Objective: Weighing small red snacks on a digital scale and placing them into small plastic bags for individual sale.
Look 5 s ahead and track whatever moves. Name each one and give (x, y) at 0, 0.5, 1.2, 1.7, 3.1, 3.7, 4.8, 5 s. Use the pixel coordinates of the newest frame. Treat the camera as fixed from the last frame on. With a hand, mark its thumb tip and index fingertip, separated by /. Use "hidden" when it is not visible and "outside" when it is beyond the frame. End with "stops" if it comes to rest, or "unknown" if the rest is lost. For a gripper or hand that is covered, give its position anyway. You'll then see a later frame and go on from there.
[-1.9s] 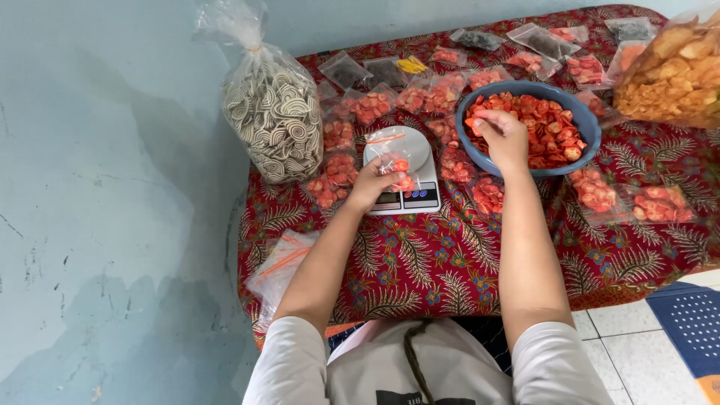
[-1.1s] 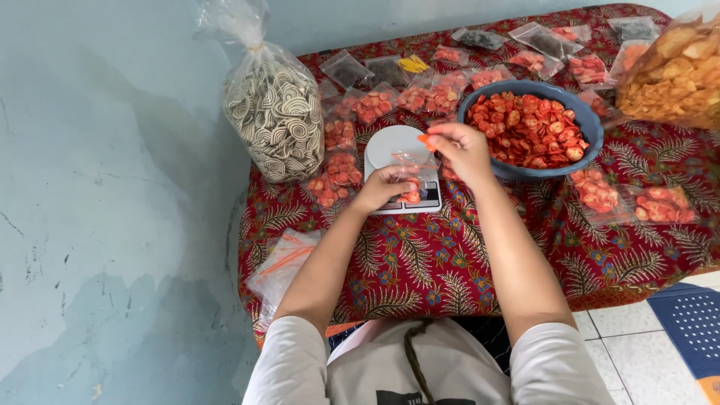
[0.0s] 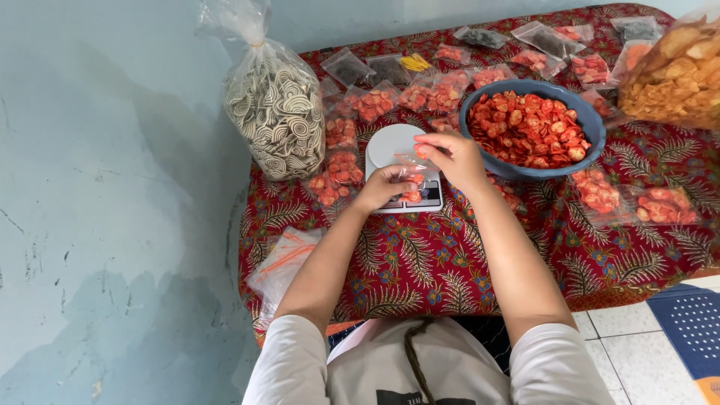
small clear zip bag of red snacks: (412, 179) (411, 180) (397, 158) (385, 148) (382, 146) (390, 150) (413, 168) (413, 168)
pinch of red snack chips: hidden hidden hidden hidden hidden (497, 142) (435, 141) (436, 141)
left hand: (418, 188)/(420, 167) (420, 189)/(420, 170) (402, 163)/(404, 157) (393, 163)/(387, 150) (401, 170)/(390, 148) (397, 163)/(398, 151) (414, 183)/(418, 168) (413, 182)/(416, 168)
right hand: (417, 149)/(415, 139) (409, 153)/(411, 142) (425, 139)/(426, 129) (467, 144)/(485, 149) (496, 148)/(503, 152) (494, 144)/(498, 139) (434, 138)/(438, 128) (437, 137)/(441, 129)

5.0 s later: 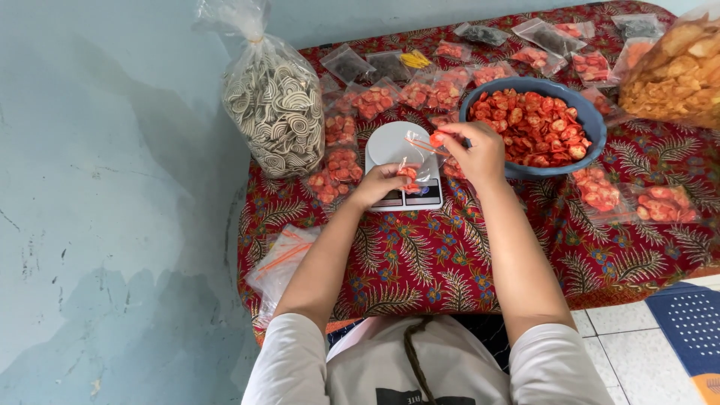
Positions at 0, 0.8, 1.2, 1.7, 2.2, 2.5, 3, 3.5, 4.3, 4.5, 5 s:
pinch of red snack chips: hidden hidden hidden hidden hidden hidden hidden (485, 138) (443, 127) (431, 137) (422, 145)
right hand: (439, 135)/(442, 127) (437, 140)/(441, 133) (445, 136)/(443, 132) (487, 141)/(488, 135) (486, 144)/(489, 142) (487, 145)/(490, 147) (483, 138)/(489, 140) (484, 136)/(486, 133) (440, 128)/(447, 120) (428, 138)/(434, 131) (424, 146)/(427, 140)

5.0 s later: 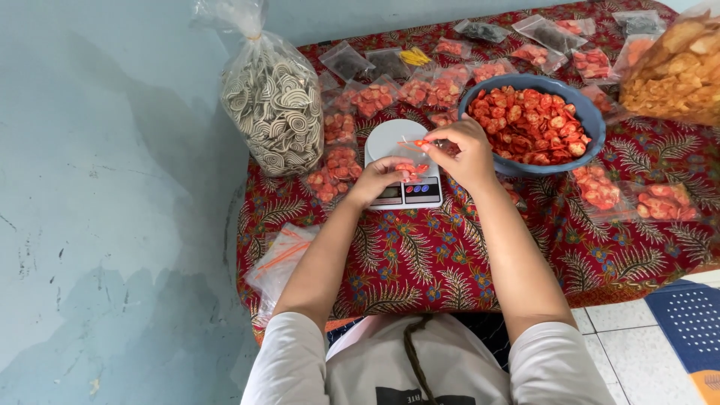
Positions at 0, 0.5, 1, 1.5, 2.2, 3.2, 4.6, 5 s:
small clear zip bag of red snacks: (412, 164) (412, 165) (412, 166) (412, 166) (412, 166) (388, 146) (398, 156) (399, 157)
left hand: (409, 175)/(413, 160) (411, 176)/(414, 161) (411, 176)/(414, 161) (411, 176)/(413, 162) (411, 175)/(414, 161) (391, 154)/(387, 141) (405, 166)/(408, 156) (407, 167)/(409, 159)
right hand: (424, 144)/(427, 138) (426, 143)/(427, 139) (427, 147)/(424, 142) (425, 148)/(424, 140) (428, 142)/(425, 138) (486, 122)/(485, 109) (493, 147)/(492, 148) (485, 146)/(494, 139)

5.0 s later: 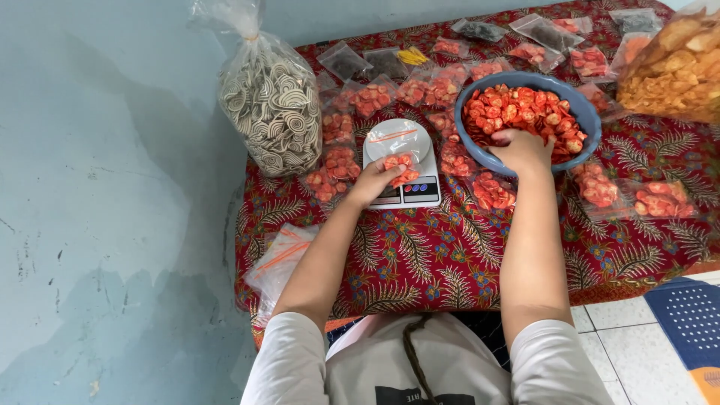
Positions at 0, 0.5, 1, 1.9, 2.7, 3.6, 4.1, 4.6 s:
small clear zip bag of red snacks: (397, 158) (398, 158) (398, 159) (399, 159) (407, 169) (407, 168) (401, 163) (398, 163)
pinch of red snack chips: hidden hidden hidden hidden (454, 124) (431, 141) hidden hidden
left hand: (405, 167)/(408, 159) (405, 170)/(407, 158) (405, 170)/(408, 157) (406, 170)/(409, 159) (415, 179)/(419, 164) (415, 181)/(416, 162) (409, 171)/(412, 161) (408, 171)/(408, 157)
right hand: (483, 145)/(493, 139) (492, 147)/(506, 135) (494, 148)/(498, 140) (496, 144)/(504, 142) (456, 126)/(456, 115) (430, 140)/(427, 136) (495, 121)/(510, 85) (503, 120)/(502, 123)

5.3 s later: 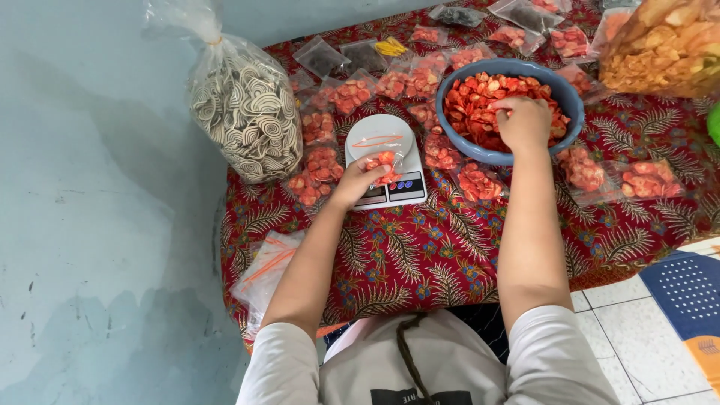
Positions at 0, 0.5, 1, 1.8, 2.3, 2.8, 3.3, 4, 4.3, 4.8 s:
small clear zip bag of red snacks: (380, 160) (377, 161) (377, 162) (383, 164) (388, 166) (391, 171) (391, 172) (391, 172) (391, 171) (373, 152)
pinch of red snack chips: hidden (478, 118) (480, 114) (475, 104) (449, 106) (405, 135) (397, 144) (389, 150) hidden hidden
left hand: (390, 168)/(390, 152) (388, 170)/(388, 156) (388, 171)/(387, 156) (391, 173)/(391, 159) (397, 174)/(399, 163) (399, 177)/(400, 163) (402, 179)/(403, 162) (400, 181)/(401, 175) (401, 177)/(397, 180) (379, 159)/(382, 153)
right hand: (499, 112)/(496, 106) (476, 125)/(479, 115) (477, 114)/(482, 106) (476, 102)/(479, 94) (453, 105)/(454, 95) (408, 136)/(408, 127) (399, 147)/(399, 140) (392, 151)/(390, 146) (391, 148)/(389, 143) (486, 120)/(481, 114)

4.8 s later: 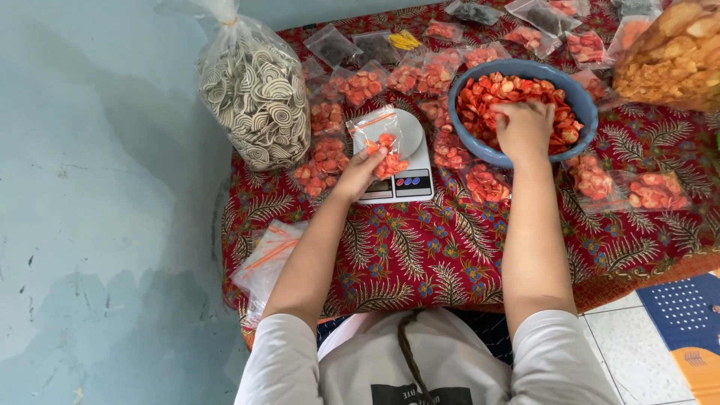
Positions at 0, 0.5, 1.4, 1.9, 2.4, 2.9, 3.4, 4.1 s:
small clear zip bag of red snacks: (380, 143) (383, 145) (390, 149) (392, 153) (394, 156) stops
pinch of red snack chips: hidden hidden (490, 113) (486, 104) (478, 99) (412, 132) (423, 131) (408, 132)
left hand: (386, 150)/(389, 145) (395, 157)/(392, 140) (397, 168)/(397, 147) (397, 170)/(398, 151) (403, 171)/(404, 160) (408, 173)/(402, 170) (406, 171)/(399, 170) (411, 172)/(404, 171)
right hand: (497, 117)/(492, 111) (501, 133)/(504, 123) (493, 119)/(497, 111) (487, 109)/(486, 94) (480, 100)/(483, 92) (416, 131)/(419, 128) (422, 127)/(420, 124) (414, 133)/(406, 123)

